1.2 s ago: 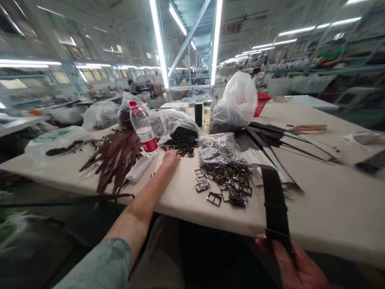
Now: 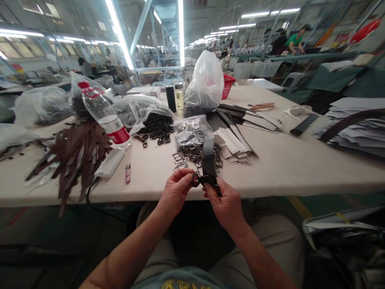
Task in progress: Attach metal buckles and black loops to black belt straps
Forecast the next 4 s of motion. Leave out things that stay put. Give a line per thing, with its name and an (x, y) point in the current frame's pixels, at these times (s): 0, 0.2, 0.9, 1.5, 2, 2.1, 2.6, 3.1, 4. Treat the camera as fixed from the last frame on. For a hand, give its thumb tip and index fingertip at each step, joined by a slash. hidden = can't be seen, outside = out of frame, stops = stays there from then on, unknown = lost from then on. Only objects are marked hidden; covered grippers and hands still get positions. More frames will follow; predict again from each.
black belt strap: (209, 166) (212, 168) (208, 175) (207, 173) (205, 177) (206, 178) (209, 180) (196, 178) (208, 177)
small black belt loop: (196, 180) (196, 182) (200, 187) (204, 189) (208, 194) (207, 197) (212, 193) (205, 190) (222, 195)
left hand: (192, 175)/(190, 172) (193, 177)/(192, 175) (199, 186)/(203, 182) (201, 191)/(202, 182) (208, 198)/(209, 194) (208, 200)/(210, 195) (189, 168)/(202, 167) (205, 183)/(213, 185) (214, 212)/(220, 192)
right hand: (205, 184)/(205, 189) (209, 185)/(209, 190) (206, 196)/(205, 201) (206, 194)/(205, 199) (204, 199)/(201, 197) (203, 203)/(200, 198) (212, 198)/(208, 202) (206, 201)/(208, 207) (224, 202)/(221, 201)

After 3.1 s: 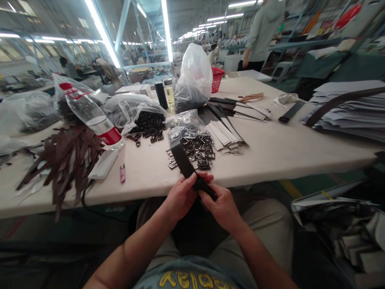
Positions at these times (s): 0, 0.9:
black belt strap: (188, 170) (199, 168)
small black belt loop: (197, 181) (213, 184)
left hand: (196, 173)/(204, 175) (206, 200)/(212, 182)
right hand: (199, 191)/(201, 197) (215, 189)/(213, 190)

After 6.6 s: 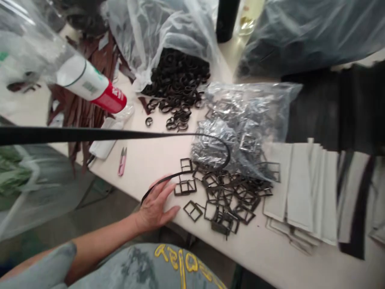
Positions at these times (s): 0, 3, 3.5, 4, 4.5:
black plastic waste bucket: hidden (105, 206) (92, 217) (82, 228) (83, 234)
crumpled white paper: hidden (107, 209) (92, 224) (81, 236) (89, 242)
left hand: (174, 202)/(174, 182) (95, 230)/(93, 235) (76, 248)/(77, 247) (61, 263)/(61, 264) (55, 263)/(64, 262)

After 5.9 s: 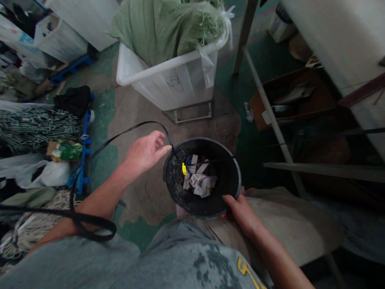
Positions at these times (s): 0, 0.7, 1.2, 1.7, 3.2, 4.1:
crumpled white paper: (202, 185) (195, 190) (189, 181) (190, 179) (213, 182) (218, 180)
round silver foil cup: hidden hidden hidden hidden (197, 180) (205, 195)
left hand: (170, 148)/(166, 138) (198, 181)/(200, 186) (180, 174)/(181, 179) (188, 172)/(187, 170) (208, 172)/(206, 171) (209, 215)/(206, 216)
right hand: (221, 196)/(222, 200) (223, 196)/(223, 194) (222, 196)/(220, 191) (223, 195)/(222, 191) (228, 195)/(225, 190) (227, 197)/(227, 199)

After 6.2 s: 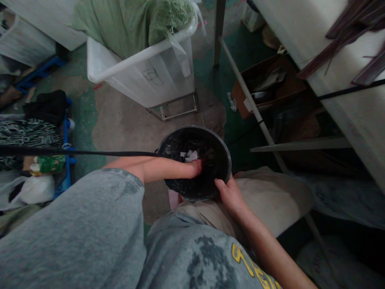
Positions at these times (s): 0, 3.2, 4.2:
crumpled white paper: hidden (180, 151) (194, 167)

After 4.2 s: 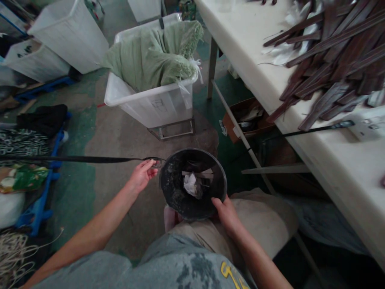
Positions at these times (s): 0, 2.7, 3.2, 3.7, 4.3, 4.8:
black plastic waste bucket: (193, 184) (231, 163) (231, 163) (231, 163) hidden hidden

